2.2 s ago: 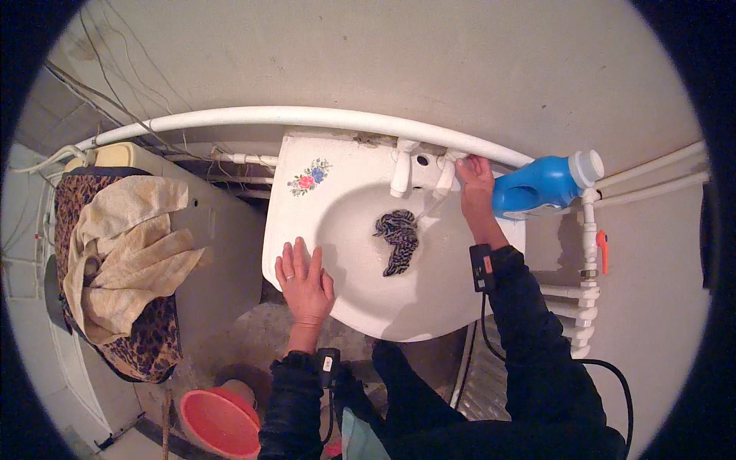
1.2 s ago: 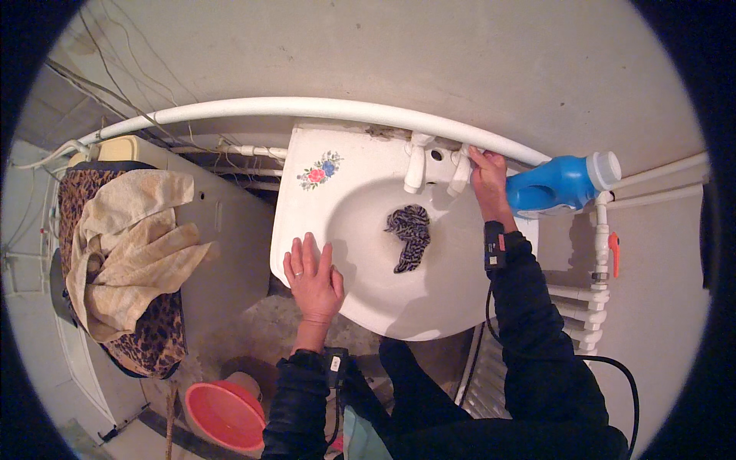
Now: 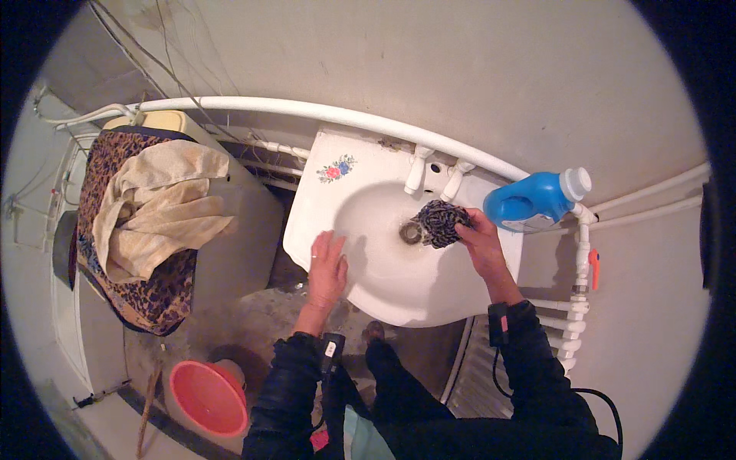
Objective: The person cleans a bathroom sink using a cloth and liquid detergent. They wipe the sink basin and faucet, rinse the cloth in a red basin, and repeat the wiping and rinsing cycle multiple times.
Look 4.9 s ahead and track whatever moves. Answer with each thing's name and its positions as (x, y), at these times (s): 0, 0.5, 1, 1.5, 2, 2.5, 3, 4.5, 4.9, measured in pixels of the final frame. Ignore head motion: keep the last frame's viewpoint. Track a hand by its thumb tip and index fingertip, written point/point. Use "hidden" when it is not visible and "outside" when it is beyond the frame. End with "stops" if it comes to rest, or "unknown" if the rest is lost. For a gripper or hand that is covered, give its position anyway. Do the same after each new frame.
black and white patterned cloth: (442, 223) (455, 245) (448, 267) (417, 278) (416, 274) (421, 255) (415, 241) (427, 267) (430, 217)
left hand: (342, 260)/(344, 238) (399, 257)/(406, 251) (444, 260)/(448, 251) (406, 276)/(416, 264) (398, 265)/(410, 262) (413, 251)/(427, 248) (413, 243)/(424, 241) (398, 268)/(412, 272) (363, 268)/(364, 250)
right hand: (456, 226)/(456, 211) (468, 235)/(463, 222) (466, 259)/(454, 248) (428, 249)/(417, 237) (426, 242)/(418, 231) (423, 265)/(423, 249) (420, 252)/(420, 239) (424, 273)/(427, 256) (427, 216)/(435, 214)

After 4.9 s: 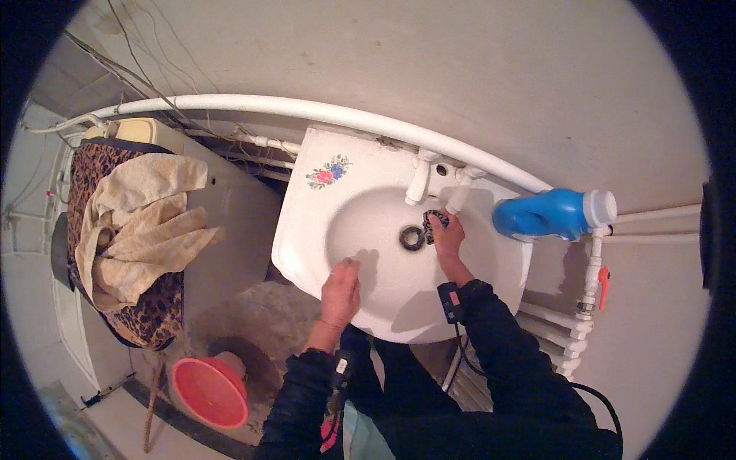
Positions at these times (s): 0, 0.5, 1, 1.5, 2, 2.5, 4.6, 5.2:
black and white patterned cloth: (434, 223) (419, 221) (405, 227) (372, 224) (369, 262) (425, 249) (391, 229) (395, 280)
right hand: (431, 218)/(439, 214) (410, 218)/(416, 213) (394, 220)/(400, 216) (377, 224)/(381, 218) (378, 266)/(374, 252) (425, 257)/(425, 248) (396, 231)/(402, 226) (395, 286)/(387, 274)

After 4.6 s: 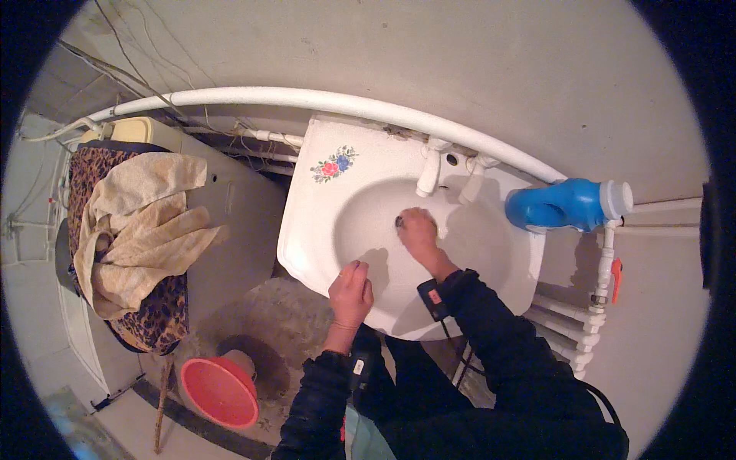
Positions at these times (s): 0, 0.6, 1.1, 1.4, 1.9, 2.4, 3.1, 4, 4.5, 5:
black and white patterned cloth: (400, 222) (406, 274) (416, 281) (384, 250) (394, 251) (441, 228) (449, 250) (379, 266) (355, 276) (234, 407)
left hand: (365, 280)/(365, 264) (365, 280)/(366, 264) (365, 277)/(367, 261) (303, 303)/(302, 292) (270, 384)/(268, 377) (271, 386)/(267, 378) (276, 382)/(275, 376) (282, 390)/(283, 385) (297, 412)/(294, 406) (227, 406)/(229, 386)
right hand: (405, 224)/(411, 218) (405, 280)/(397, 268) (417, 290)/(413, 269) (387, 245)/(377, 237) (396, 268)/(385, 255) (448, 229)/(437, 216) (442, 254)/(448, 237) (374, 270)/(366, 246) (350, 283)/(337, 254) (229, 424)/(207, 407)

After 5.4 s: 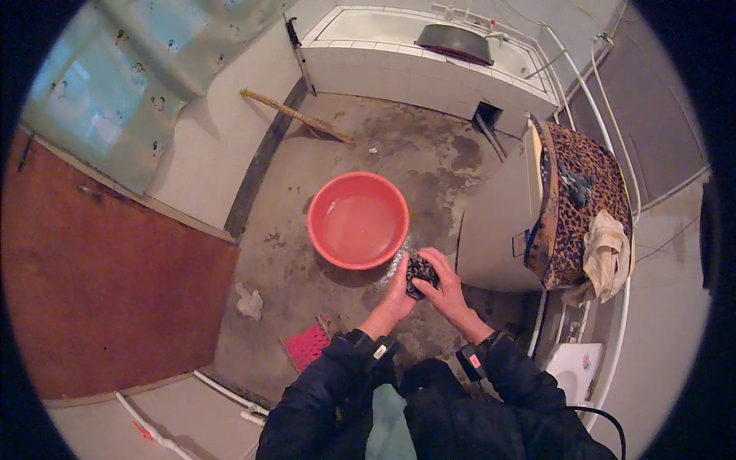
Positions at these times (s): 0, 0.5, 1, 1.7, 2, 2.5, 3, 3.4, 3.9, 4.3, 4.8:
black and white patterned cloth: (421, 275) (401, 222) (378, 204) (370, 183) (371, 182) (381, 187) (419, 216) (429, 221) (415, 226) (410, 213) (414, 204)
reddish-brown wooden door: (115, 282) (115, 282) (115, 282) (115, 282) (115, 282) (115, 282) (115, 282) (115, 282) (70, 267) (62, 287) (118, 417)
left hand: (402, 253)/(425, 256) (392, 208)/(404, 206) (376, 191)/(384, 191) (371, 184)/(379, 181) (373, 186)/(382, 183) (355, 167)/(370, 171) (289, 208)/(291, 211) (112, 213)/(106, 211) (100, 200)/(98, 197) (116, 236)/(112, 229) (178, 384)/(170, 375)
right hand: (417, 283)/(423, 256) (398, 228)/(398, 205) (371, 196)/(371, 187) (361, 178)/(363, 176) (365, 178)/(368, 175) (381, 169)/(377, 171) (408, 208)/(413, 210) (418, 215)/(421, 215) (400, 220)/(404, 219) (398, 212)/(400, 208) (401, 208)/(403, 204)

